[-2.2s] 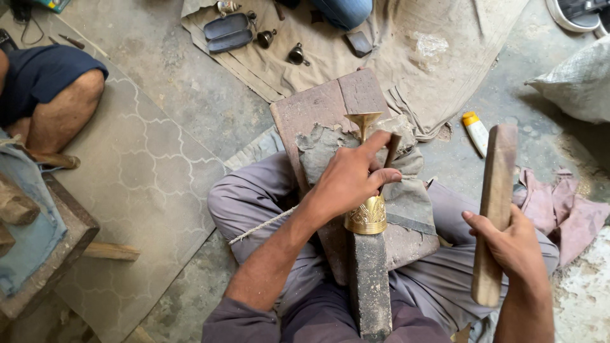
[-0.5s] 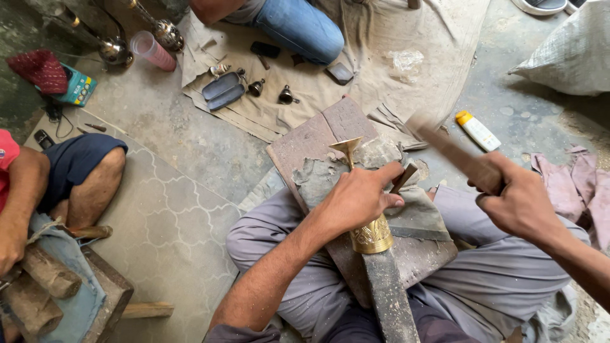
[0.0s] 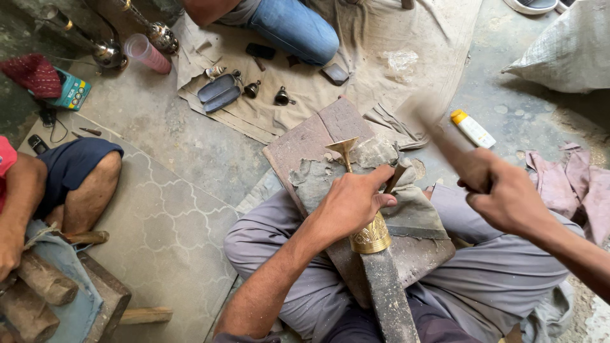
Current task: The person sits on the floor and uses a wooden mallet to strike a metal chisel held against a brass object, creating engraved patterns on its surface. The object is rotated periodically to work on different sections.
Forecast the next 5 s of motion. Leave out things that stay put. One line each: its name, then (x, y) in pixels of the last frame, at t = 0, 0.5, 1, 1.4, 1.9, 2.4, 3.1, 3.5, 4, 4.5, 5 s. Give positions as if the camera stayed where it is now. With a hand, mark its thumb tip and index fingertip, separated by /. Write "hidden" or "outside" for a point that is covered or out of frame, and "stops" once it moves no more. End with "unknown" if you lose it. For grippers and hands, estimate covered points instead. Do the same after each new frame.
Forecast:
wooden mallet stick: (459, 157) (471, 143) (461, 153) (466, 132) (463, 159) (468, 171) (534, 147) (531, 161) (496, 151) (472, 179) (479, 147)
metal chisel: (393, 182) (386, 183) (384, 187) (384, 190) (384, 197) (377, 204) (340, 181) (384, 180) (390, 180) (391, 185) (379, 187)
engraved brass goblet: (368, 227) (371, 225) (374, 228) (375, 228) (376, 232) (376, 232) (362, 215) (365, 227) (367, 225) stops
left hand: (398, 200)/(393, 175) (394, 200)/(383, 178) (393, 203)/(383, 183) (392, 208)/(382, 187) (392, 214)/(381, 192) (388, 213)/(373, 194) (359, 192)/(346, 185) (389, 202)/(383, 172) (390, 202)/(389, 177) (388, 203)/(385, 183) (384, 206)/(379, 181)
right hand: (468, 193)/(467, 157) (467, 182)/(469, 151) (478, 176)/(470, 150) (464, 174)/(464, 146) (480, 162)/(468, 144) (479, 175)/(467, 155) (497, 194)/(506, 180) (499, 207)/(514, 191) (469, 194)/(476, 173) (488, 194)/(480, 173) (474, 182)/(476, 152)

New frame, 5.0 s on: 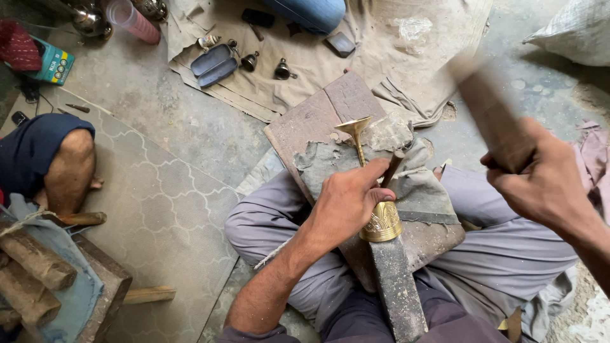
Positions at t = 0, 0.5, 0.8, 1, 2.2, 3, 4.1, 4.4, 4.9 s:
wooden mallet stick: (500, 129) (466, 147) (488, 177) (566, 160) (548, 184) (518, 165) (500, 79) (497, 150) (528, 129)
metal chisel: (390, 172) (375, 177) (378, 175) (392, 168) (405, 195) (399, 161) (384, 163) (403, 166) (393, 170)
engraved brass goblet: (379, 212) (379, 209) (374, 209) (371, 211) (375, 218) (375, 214) (371, 216) stops
left hand: (394, 193)/(390, 166) (387, 194)/(374, 170) (389, 186)/(380, 162) (394, 189)/(396, 156) (369, 200)/(405, 189) (402, 184)/(393, 152) (394, 183)/(381, 161) (403, 187)/(401, 158) (396, 191)/(390, 167)
right hand: (493, 167)/(496, 135) (510, 170)/(502, 140) (517, 193)/(517, 172) (520, 210)/(529, 204) (506, 207)/(526, 191) (524, 208)/(540, 176) (513, 141)/(512, 100) (526, 176)/(518, 150) (508, 172)/(525, 144)

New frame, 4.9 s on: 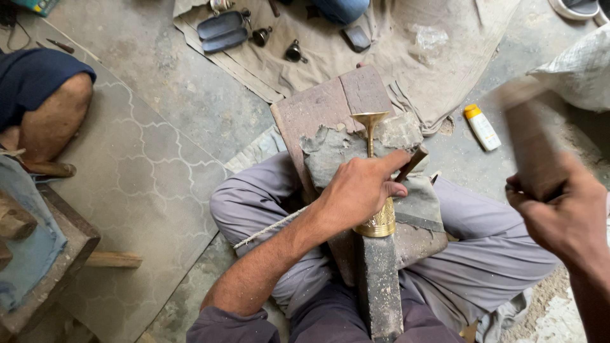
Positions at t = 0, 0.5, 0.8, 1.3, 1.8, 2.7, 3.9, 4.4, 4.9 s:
wooden mallet stick: (534, 152) (531, 150) (564, 150) (470, 108) (452, 132) (465, 118) (484, 127) (510, 157) (527, 124)
metal chisel: (407, 168) (391, 159) (402, 160) (376, 163) (363, 175) (373, 165) (379, 173) (401, 177) (378, 168)
left hand: (407, 188)/(405, 164) (400, 181)/(387, 157) (405, 183)/(401, 154) (391, 183)/(372, 164) (384, 187)/(363, 175) (389, 184)/(371, 168) (394, 190)/(380, 172) (404, 201)/(398, 175) (390, 187)/(375, 160)
right hand: (508, 189)/(527, 166) (542, 190)/(554, 164) (519, 173)/(542, 143) (499, 150)/(491, 110) (508, 139)/(490, 117) (502, 128)/(495, 106) (523, 140)/(507, 115) (514, 187)/(521, 149) (528, 167)/(544, 145)

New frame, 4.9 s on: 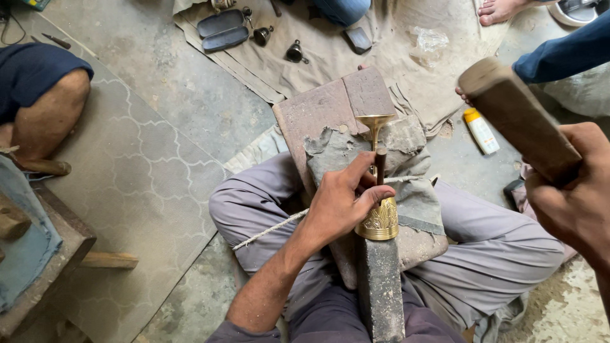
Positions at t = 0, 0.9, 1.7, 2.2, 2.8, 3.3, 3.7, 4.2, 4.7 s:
wooden mallet stick: (529, 126) (493, 99) (447, 141) (447, 151) (511, 124) (571, 153) (484, 193) (480, 214) (499, 207)
metal chisel: (380, 170) (384, 170) (356, 189) (360, 195) (378, 163) (412, 168) (426, 186) (420, 200) (419, 197)
left hand: (393, 189)/(377, 161) (393, 190)/(384, 159) (377, 197)/(359, 189) (377, 198)/(359, 194) (388, 178)/(378, 159) (405, 192)/(413, 166) (394, 190)/(423, 184) (386, 197)/(414, 199) (378, 197)/(417, 193)
right hand: (530, 169)/(546, 147) (496, 154)/(513, 120) (478, 137)/(469, 122) (486, 143)/(469, 120) (530, 158)/(545, 129) (515, 196)/(536, 173) (485, 213)/(495, 198) (492, 218)/(502, 210) (493, 204)/(507, 202)

